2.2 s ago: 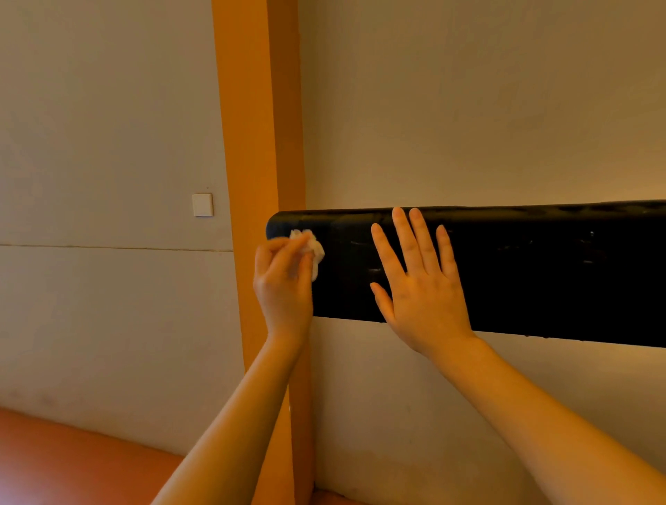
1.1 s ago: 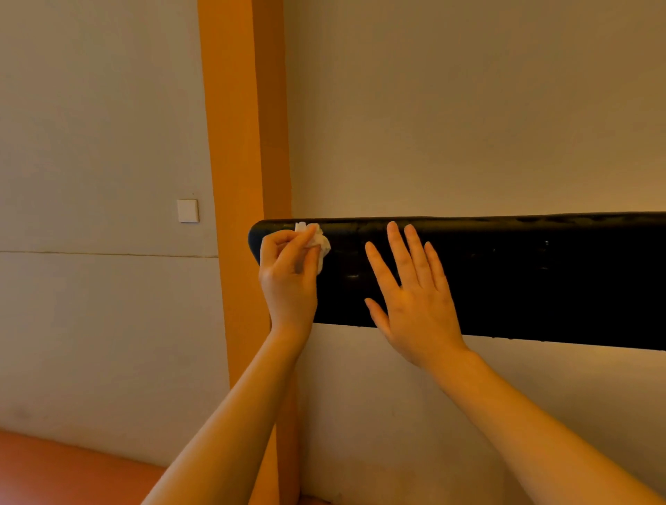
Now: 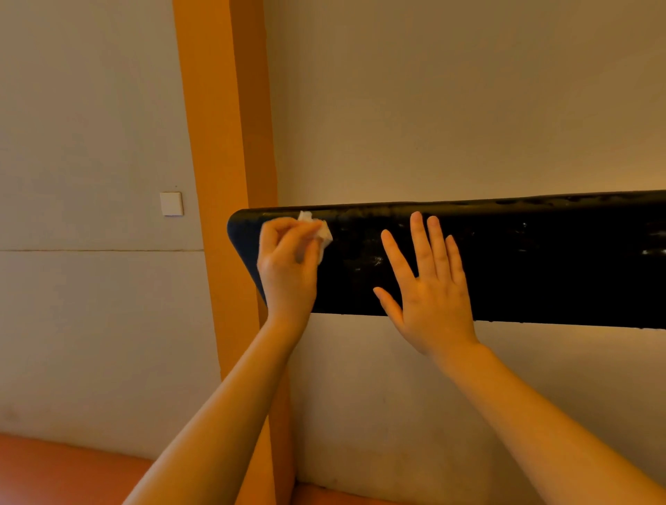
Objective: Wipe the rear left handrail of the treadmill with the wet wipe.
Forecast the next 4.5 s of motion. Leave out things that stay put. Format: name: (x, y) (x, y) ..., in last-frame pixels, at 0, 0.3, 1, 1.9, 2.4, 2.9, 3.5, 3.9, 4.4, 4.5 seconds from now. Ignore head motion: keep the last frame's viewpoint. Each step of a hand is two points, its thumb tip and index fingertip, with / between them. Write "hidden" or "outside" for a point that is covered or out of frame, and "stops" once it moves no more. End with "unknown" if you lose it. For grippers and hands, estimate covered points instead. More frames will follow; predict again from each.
white wet wipe: (319, 231) (347, 290) (320, 243) (299, 298) (349, 274) (364, 267) (372, 245) (379, 289) (389, 293) (391, 294)
left hand: (314, 237)/(309, 225) (348, 303)/(347, 283) (317, 244)/(313, 229) (301, 302)/(292, 286) (347, 280)/(340, 264) (361, 274)/(357, 256) (369, 248)/(365, 235) (379, 298)/(375, 283) unknown
right hand: (379, 280)/(393, 226) (379, 280)/(393, 226) (389, 283)/(403, 230) (417, 288)/(442, 234) stops

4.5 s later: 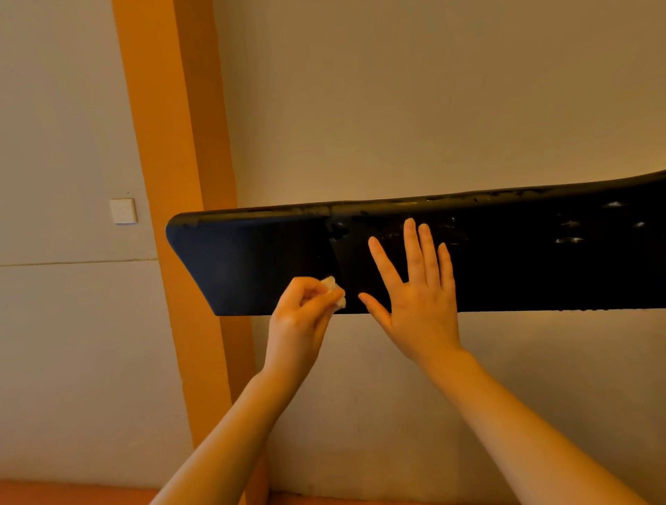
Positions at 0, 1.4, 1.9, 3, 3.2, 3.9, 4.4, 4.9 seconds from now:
white wet wipe: (335, 292) (323, 239) (342, 252) (341, 247) (343, 250) (363, 265) (358, 248) (357, 255)
left hand: (342, 296)/(333, 289) (318, 248)/(311, 230) (347, 264)/(343, 253) (344, 271)/(349, 247) (344, 271)/(349, 243) (342, 284)/(366, 249) (358, 260)/(362, 229) (360, 269)/(363, 244)
right hand: (362, 285)/(381, 234) (388, 286)/(411, 236) stops

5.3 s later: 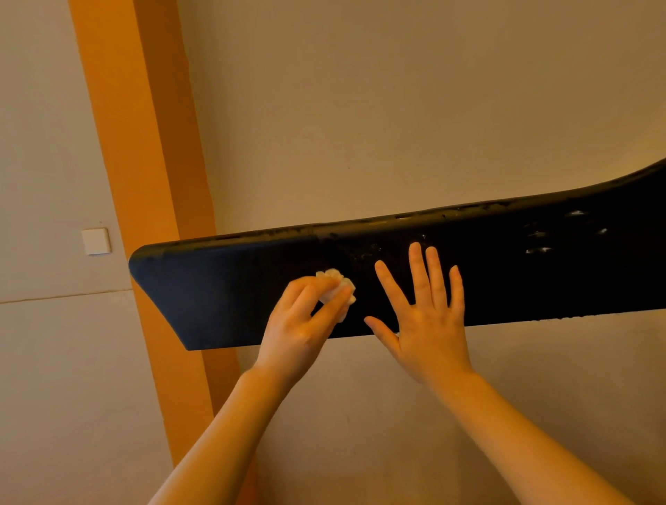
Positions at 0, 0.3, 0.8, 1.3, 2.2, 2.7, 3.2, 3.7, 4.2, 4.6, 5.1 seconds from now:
white wet wipe: (338, 289) (338, 252) (336, 250) (352, 254) (373, 293) (377, 320) (397, 319) (392, 290) (395, 279) (397, 251) (412, 248)
left hand: (351, 306)/(366, 295) (347, 271)/(348, 253) (340, 249)/(342, 248) (358, 252)/(357, 246) (377, 291)/(382, 288) (387, 327)/(391, 323) (409, 322)/(412, 311) (393, 299)/(393, 277) (397, 280)/(400, 274) (394, 254)/(397, 247) (412, 250)/(413, 240)
right hand: (367, 311)/(384, 256) (368, 309)/(385, 256) (407, 299)/(424, 252) (406, 300)/(423, 252) (408, 302)/(425, 252) (412, 300)/(424, 253) (435, 291)/(448, 244) (435, 292)/(447, 244) (436, 291)/(449, 243) (439, 294)/(449, 247) (455, 291)/(471, 241)

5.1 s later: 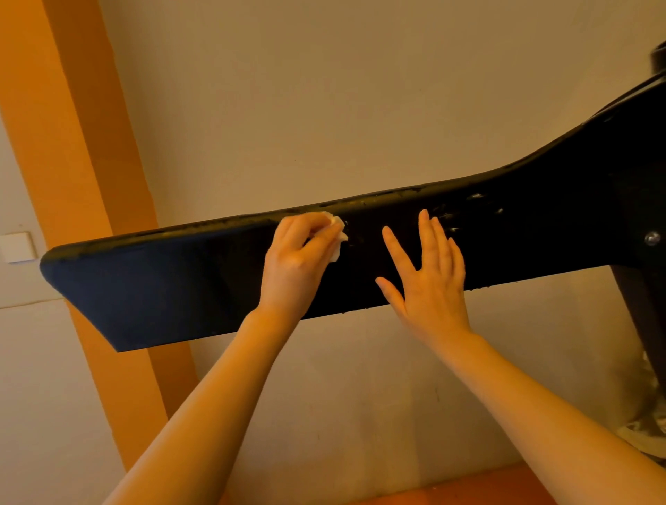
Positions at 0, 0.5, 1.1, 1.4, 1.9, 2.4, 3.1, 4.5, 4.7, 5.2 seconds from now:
white wet wipe: (336, 234) (305, 232) (321, 221) (323, 222) (345, 248) (351, 242) (352, 296) (349, 271) (345, 265) (349, 227)
left hand: (336, 236)/(337, 227) (301, 230)/(307, 225) (325, 216)/(319, 205) (328, 226)/(327, 207) (340, 268)/(354, 246) (340, 251)/(353, 230) (347, 308)/(358, 287) (351, 275)/(352, 255) (349, 260)/(343, 248) (351, 239)/(349, 214)
right hand: (380, 272)/(393, 226) (379, 271)/(393, 225) (379, 272)/(393, 226) (380, 271)/(394, 225) (388, 275)/(399, 228) (388, 276)/(399, 228) (391, 279)/(401, 232) (399, 272)/(403, 230) (399, 272)/(401, 229) (423, 269)/(425, 228)

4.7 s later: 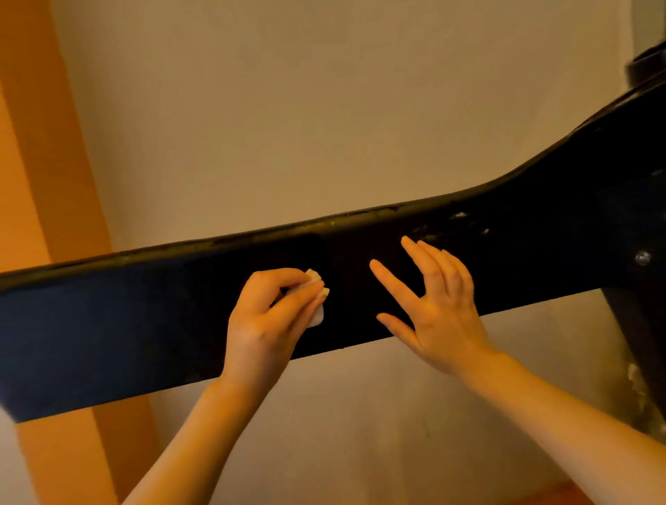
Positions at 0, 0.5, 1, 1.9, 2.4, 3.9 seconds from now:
white wet wipe: (315, 298) (319, 252) (341, 241) (344, 265) (331, 285) (353, 228)
left hand: (319, 292)/(312, 277) (321, 266)/(318, 237) (342, 248)/(346, 217) (348, 301)/(343, 255) (370, 334)/(336, 280) (383, 265)/(347, 208)
right hand: (379, 302)/(379, 253) (406, 299)/(406, 251) (417, 290)/(417, 242) (422, 279)/(429, 230) (423, 280)/(430, 231) (444, 282)/(449, 233)

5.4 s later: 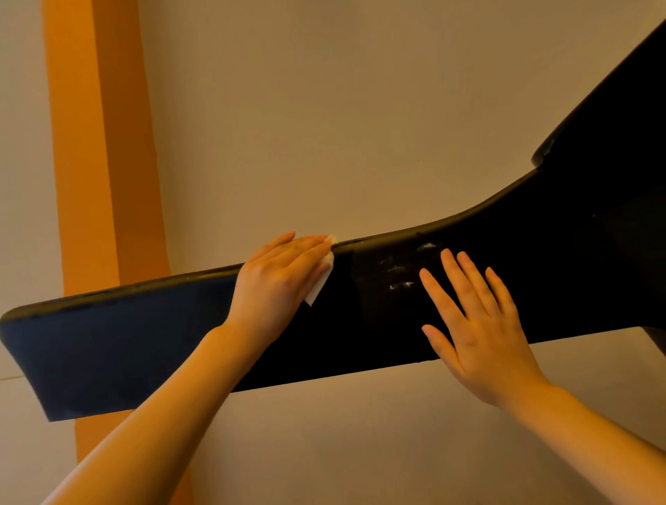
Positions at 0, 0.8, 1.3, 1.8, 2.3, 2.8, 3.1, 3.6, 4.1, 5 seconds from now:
white wet wipe: (321, 269) (365, 284) (370, 285) (369, 272) (394, 286) (409, 302) (413, 282) (413, 277) (410, 286) (392, 273)
left hand: (322, 259)/(324, 238) (351, 317)/(364, 272) (367, 321)/(369, 272) (376, 309)/(374, 258) (396, 324)/(398, 276) (411, 336)/(411, 289) (412, 314)/(409, 267) (409, 303)/(411, 255) (405, 310)/(415, 265) (398, 293)/(393, 241)
right hand: (422, 315)/(426, 266) (427, 320)/(434, 267) (427, 318)/(436, 264) (434, 313)/(446, 260) (443, 313)/(454, 260) (455, 312)/(468, 259) (455, 313)/(468, 260) (458, 318)/(474, 261) (464, 318)/(480, 262) (464, 320)/(481, 262)

